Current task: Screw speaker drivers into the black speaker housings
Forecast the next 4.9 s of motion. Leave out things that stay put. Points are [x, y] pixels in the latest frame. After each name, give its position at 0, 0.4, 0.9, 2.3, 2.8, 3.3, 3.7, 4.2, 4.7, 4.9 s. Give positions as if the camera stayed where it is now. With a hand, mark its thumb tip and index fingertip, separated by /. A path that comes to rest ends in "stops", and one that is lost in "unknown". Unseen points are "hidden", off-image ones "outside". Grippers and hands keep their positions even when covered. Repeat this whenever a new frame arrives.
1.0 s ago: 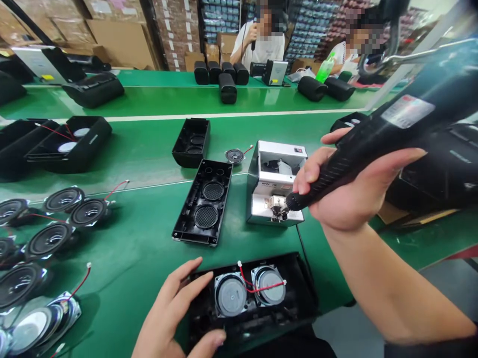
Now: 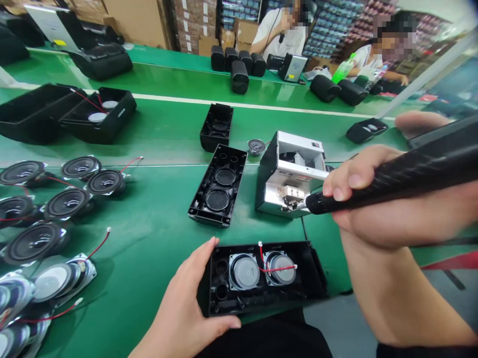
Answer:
black electric screwdriver: [407, 171] [410, 149] [398, 147] hidden hidden [241, 251] [279, 225] [459, 148] [423, 147] [421, 148]
black speaker housing with two drivers: [265, 276] [264, 277] [266, 275] [255, 279] [249, 281] [248, 282] [256, 277] [265, 274] stops
left hand: [241, 315]/[213, 241] [237, 313]/[212, 239] [238, 315]/[213, 239] [246, 337]/[217, 241] [246, 339]/[217, 242] [247, 334]/[216, 241] [238, 314]/[213, 241] [237, 309]/[213, 238] [237, 312]/[213, 238] [238, 313]/[214, 237]

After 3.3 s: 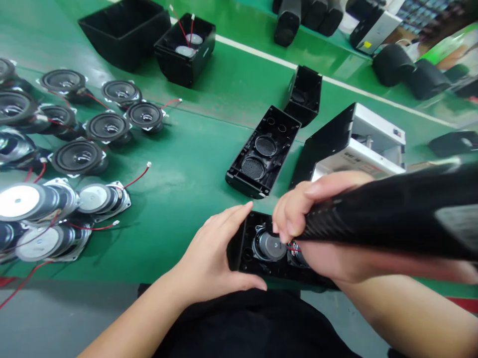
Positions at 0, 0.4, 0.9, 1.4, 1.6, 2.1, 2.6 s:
black electric screwdriver: [388, 214] [400, 200] hidden outside outside outside outside
black speaker housing with two drivers: [282, 253] [286, 250] [292, 250] stops
left hand: [268, 296]/[254, 204] [259, 276]/[248, 204] [258, 272]/[247, 201] [259, 275]/[247, 201] [261, 276]/[249, 201] stops

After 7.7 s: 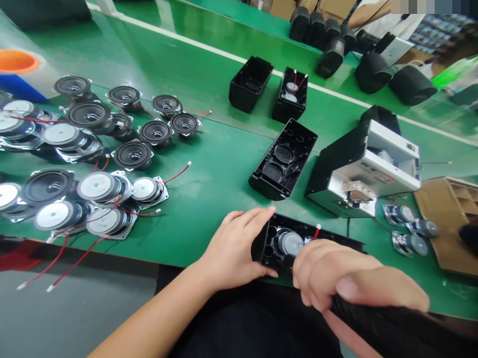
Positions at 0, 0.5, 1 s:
black speaker housing with two drivers: [306, 251] [306, 253] [323, 257]
left hand: [275, 280]/[277, 209] [273, 275]/[277, 210] [278, 281]/[299, 223]

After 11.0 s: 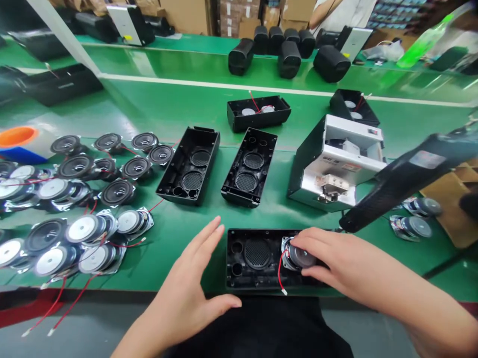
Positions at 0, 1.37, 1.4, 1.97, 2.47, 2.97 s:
black speaker housing: [280, 262] [280, 262] [280, 262] [280, 262] [280, 262] [287, 253]
speaker driver with red wire: [300, 254] [296, 252] [295, 252] [298, 248] [299, 243] [316, 240]
speaker driver with red wire: hidden [53, 192] [71, 199] [265, 248] [262, 247] [261, 248]
left hand: [234, 292]/[222, 229] [81, 197]/[76, 177] [92, 202]/[82, 178] [256, 257]/[268, 241] [251, 253]/[266, 237] [246, 255]/[266, 238]

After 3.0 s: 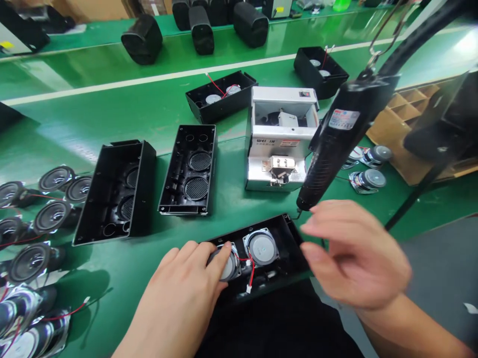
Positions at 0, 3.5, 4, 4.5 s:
black electric screwdriver: [336, 139] [340, 225] [370, 233] hidden
left hand: [211, 276]/[229, 249] [260, 260]/[264, 245] [260, 262]/[263, 244] [260, 263]/[266, 238]
right hand: [299, 239]/[299, 229] [328, 222]/[301, 204] [397, 289]/[307, 208] unknown

